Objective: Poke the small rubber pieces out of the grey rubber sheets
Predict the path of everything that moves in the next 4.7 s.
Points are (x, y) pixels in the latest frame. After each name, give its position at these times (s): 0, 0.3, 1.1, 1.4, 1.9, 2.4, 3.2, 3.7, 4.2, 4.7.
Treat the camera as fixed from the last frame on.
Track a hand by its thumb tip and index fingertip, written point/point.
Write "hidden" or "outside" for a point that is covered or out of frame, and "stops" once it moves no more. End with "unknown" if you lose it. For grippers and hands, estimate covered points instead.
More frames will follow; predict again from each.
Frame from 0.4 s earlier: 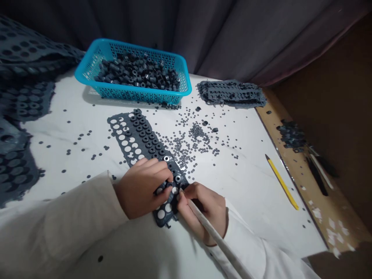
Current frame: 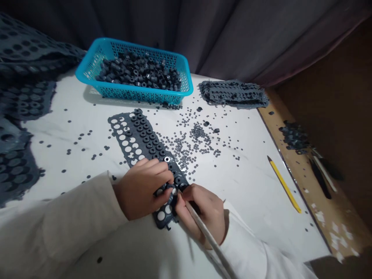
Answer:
white pen-shaped craft knife: (212, 240) (201, 241) (208, 246) (229, 242) (220, 239) (214, 240) (218, 242) (218, 242) (238, 237) (238, 235)
right hand: (183, 197)/(183, 208) (181, 199)/(182, 215) (183, 200)/(187, 217) (186, 197)/(190, 209) (183, 196)/(186, 207) (183, 199)/(187, 210) (182, 197)/(184, 209) (183, 196)/(181, 206) (186, 194)/(193, 207) (184, 194)/(192, 205)

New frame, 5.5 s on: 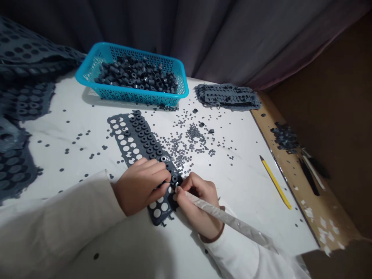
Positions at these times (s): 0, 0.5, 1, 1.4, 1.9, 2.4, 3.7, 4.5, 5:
white pen-shaped craft knife: (228, 219) (227, 219) (228, 218) (223, 218) (221, 217) (224, 214) (227, 213) stops

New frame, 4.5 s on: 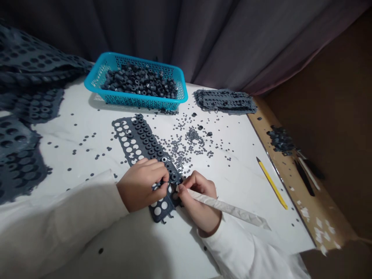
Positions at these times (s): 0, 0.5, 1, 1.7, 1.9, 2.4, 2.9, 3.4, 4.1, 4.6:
white pen-shaped craft knife: (224, 207) (223, 207) (220, 206) (223, 202) (221, 198) (219, 194) (220, 193) (227, 180) (219, 235) (204, 228)
grey perforated rubber sheet: (151, 163) (150, 163) (151, 163) (150, 164) (150, 168) (150, 168) (150, 168) (150, 168) (131, 181) (133, 178)
left hand: (165, 179)/(162, 185) (164, 180)/(162, 185) (165, 179)/(162, 184) (166, 171)/(166, 175) (164, 158)/(163, 164) (159, 144)/(154, 158) (142, 102)/(144, 117) (160, 172)/(158, 166) (119, 242)/(132, 236) (150, 221)/(159, 211)
right hand: (179, 186)/(188, 194) (179, 186)/(187, 194) (179, 185)/(185, 193) (186, 179)/(192, 182) (190, 176)/(193, 171) (191, 173)/(192, 167) (191, 171)/(191, 166) (200, 167)/(195, 164) (191, 222)/(174, 206) (174, 218)/(182, 225)

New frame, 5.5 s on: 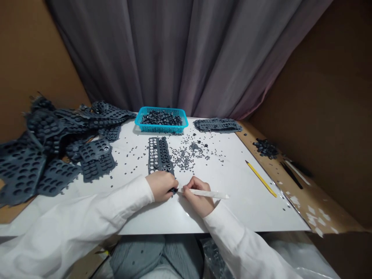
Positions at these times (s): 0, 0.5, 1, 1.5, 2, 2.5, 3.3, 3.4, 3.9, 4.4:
white pen-shaped craft knife: (203, 193) (204, 194) (206, 187) (203, 190) (206, 185) (200, 182) (200, 177) stops
left hand: (171, 193)/(173, 191) (172, 187)/(172, 190) (155, 168)/(158, 166) (171, 184)/(172, 186) (158, 159)/(161, 159) (171, 182)/(173, 179) (163, 150)/(160, 153) (163, 153)/(160, 156) (161, 162)/(159, 162) (167, 115)/(162, 108)
right hand: (185, 186)/(189, 192) (186, 189)/(189, 194) (187, 180)/(191, 185) (185, 183)/(188, 188) (187, 176)/(191, 182) (183, 177)/(187, 182) (185, 171)/(188, 176) stops

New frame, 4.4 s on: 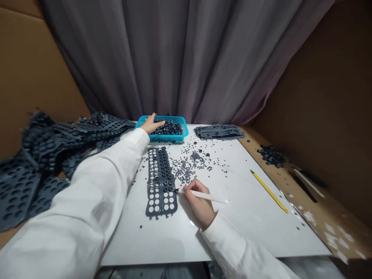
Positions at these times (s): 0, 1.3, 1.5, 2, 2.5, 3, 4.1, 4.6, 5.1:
white pen-shaped craft knife: (202, 195) (200, 197) (199, 197) (204, 183) (196, 187) (195, 187) (196, 182) (198, 176) (202, 194)
left hand: (166, 125)/(161, 118) (172, 188)/(173, 191) (172, 187)/(172, 191) (158, 162)/(157, 161) (170, 186)/(172, 185) (168, 175)/(168, 175) (171, 177)/(171, 180) (162, 161)/(161, 162) (161, 164)/(168, 162)
right hand: (185, 187)/(189, 193) (184, 190)/(187, 196) (185, 190)/(187, 196) (185, 179)/(188, 184) (182, 182)/(185, 186) (182, 182)/(185, 187) (182, 178)/(186, 181) (183, 172)/(186, 176) (183, 182)/(179, 182)

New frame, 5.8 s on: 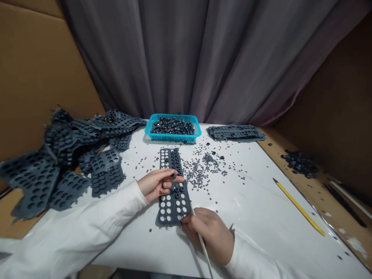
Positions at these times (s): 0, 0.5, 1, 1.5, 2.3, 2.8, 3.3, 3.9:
white pen-shaped craft knife: (201, 240) (204, 201) (258, 166) (306, 149) (209, 182) (209, 185) (212, 177) (209, 181)
small dark rubber piece: hidden (185, 183) (240, 152) hidden hidden hidden hidden hidden
left hand: (173, 171)/(175, 172) (187, 178)/(185, 179) (172, 122)/(172, 122) (180, 147)/(181, 144) (180, 181)/(182, 181) (184, 178)/(182, 182) (171, 164)/(174, 161) (183, 176)/(182, 179)
right hand: (189, 224)/(188, 233) (187, 189)/(202, 188) (241, 155)/(257, 158) (301, 142)/(311, 143) (197, 179)/(192, 182) (197, 182)/(193, 186) (200, 173)/(195, 175) (198, 177)/(194, 180)

